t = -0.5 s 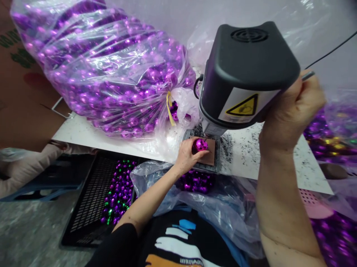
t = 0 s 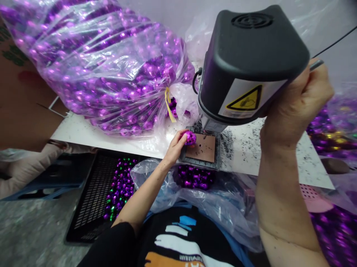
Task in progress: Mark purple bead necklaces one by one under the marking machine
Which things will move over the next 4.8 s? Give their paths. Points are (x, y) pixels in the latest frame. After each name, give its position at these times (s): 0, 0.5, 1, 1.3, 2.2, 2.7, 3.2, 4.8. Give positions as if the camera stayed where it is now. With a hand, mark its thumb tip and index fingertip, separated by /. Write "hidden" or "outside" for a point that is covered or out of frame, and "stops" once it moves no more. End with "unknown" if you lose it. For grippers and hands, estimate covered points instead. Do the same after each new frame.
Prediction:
shiny purple ball: (190, 139) (198, 142) (201, 144) (202, 143) (203, 144) (203, 144) (203, 144) hidden
machine lever with red grip: (313, 65) (313, 65) (315, 65) (319, 65) (264, 153) (258, 156) (243, 143) hidden
left hand: (186, 133)/(188, 130) (202, 144)/(199, 135) (209, 148)/(203, 137) (210, 148)/(205, 138) (208, 147)/(203, 138) (208, 147)/(203, 138) (209, 147)/(203, 138) (184, 175)/(185, 167)

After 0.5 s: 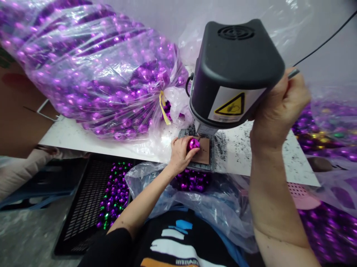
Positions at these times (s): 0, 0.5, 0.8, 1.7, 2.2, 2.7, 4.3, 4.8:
machine lever with red grip: (293, 74) (295, 74) (298, 74) (254, 155) (249, 158) (236, 146) hidden hidden
left hand: (198, 147)/(194, 138) (204, 150)/(198, 140) (205, 150)/(200, 140) (203, 150)/(199, 141) (203, 150)/(198, 141) (204, 150)/(198, 141) (180, 178)/(181, 170) (134, 125)/(132, 122)
right hand: (288, 68)/(265, 92) (285, 69)/(262, 92) (270, 69)/(262, 93) (237, 144)/(237, 140) (235, 146)/(232, 146) (227, 146)/(227, 142) unknown

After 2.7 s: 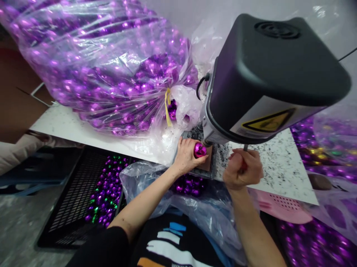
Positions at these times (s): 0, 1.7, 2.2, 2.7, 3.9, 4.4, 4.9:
machine lever with red grip: (244, 157) hidden hidden (326, 98) (330, 95) hidden hidden
left hand: (206, 155)/(200, 144) (178, 182)/(179, 172) (134, 119)/(133, 117) (172, 122)/(170, 106) (169, 122)/(173, 113) (120, 124)/(104, 123) (171, 147)/(177, 139)

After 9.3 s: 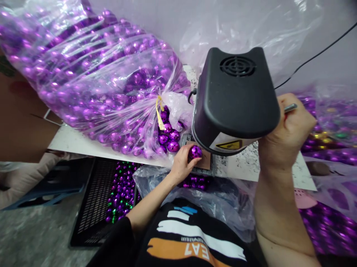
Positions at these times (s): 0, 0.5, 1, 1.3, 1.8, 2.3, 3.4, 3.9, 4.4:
machine lever with red grip: hidden hidden (290, 109) (292, 122) (257, 176) (250, 177) (259, 155) (291, 111) (292, 105)
left hand: (200, 157)/(195, 147) (203, 158)/(200, 145) (205, 158)/(199, 145) (205, 158)/(200, 146) (206, 158)/(202, 147) (205, 158)/(203, 149) (205, 157)/(199, 146) (192, 190)/(190, 173) (174, 144)/(175, 139)

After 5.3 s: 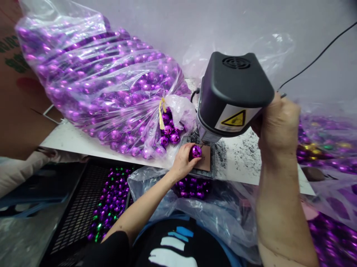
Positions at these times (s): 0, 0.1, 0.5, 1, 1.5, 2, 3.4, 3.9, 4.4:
shiny purple ball: (175, 139) (175, 139) (175, 139) (175, 139) (175, 139) (175, 139) (177, 135) (185, 156) (185, 153)
machine lever with red grip: (283, 96) (284, 95) (285, 95) (262, 153) (248, 159) (240, 155) hidden hidden (284, 95)
left hand: (200, 157)/(197, 144) (201, 158)/(199, 145) (206, 157)/(201, 145) (205, 156)/(200, 146) (205, 156)/(200, 146) (205, 157)/(200, 145) (179, 139)/(178, 131) (181, 145)/(191, 151) (188, 149)/(187, 145)
right hand: (265, 86)/(249, 105) (265, 86)/(250, 105) (266, 86)/(254, 108) (247, 145)/(242, 146) (235, 153)/(237, 147) (231, 155)/(231, 149) unknown

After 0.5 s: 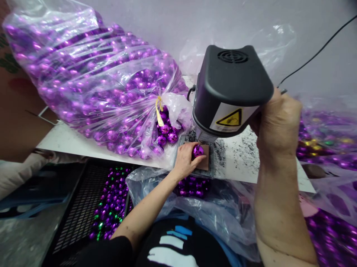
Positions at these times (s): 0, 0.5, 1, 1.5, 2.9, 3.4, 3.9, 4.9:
shiny purple ball: (172, 138) (172, 138) (172, 138) (172, 138) (174, 134) (182, 156) (183, 152) (198, 152)
machine lever with red grip: (283, 92) (259, 153) (246, 159) (238, 155) hidden hidden (283, 92) (281, 92)
left hand: (204, 156)/(198, 145) (203, 155)/(198, 145) (203, 156)/(198, 145) (203, 156)/(197, 145) (177, 138)/(175, 130) (178, 145)/(188, 150) (185, 149)/(184, 145) (204, 158)/(199, 146)
right hand: (264, 82)/(251, 106) (244, 145)/(239, 146) (233, 153)/(234, 147) (228, 154)/(228, 149) unknown

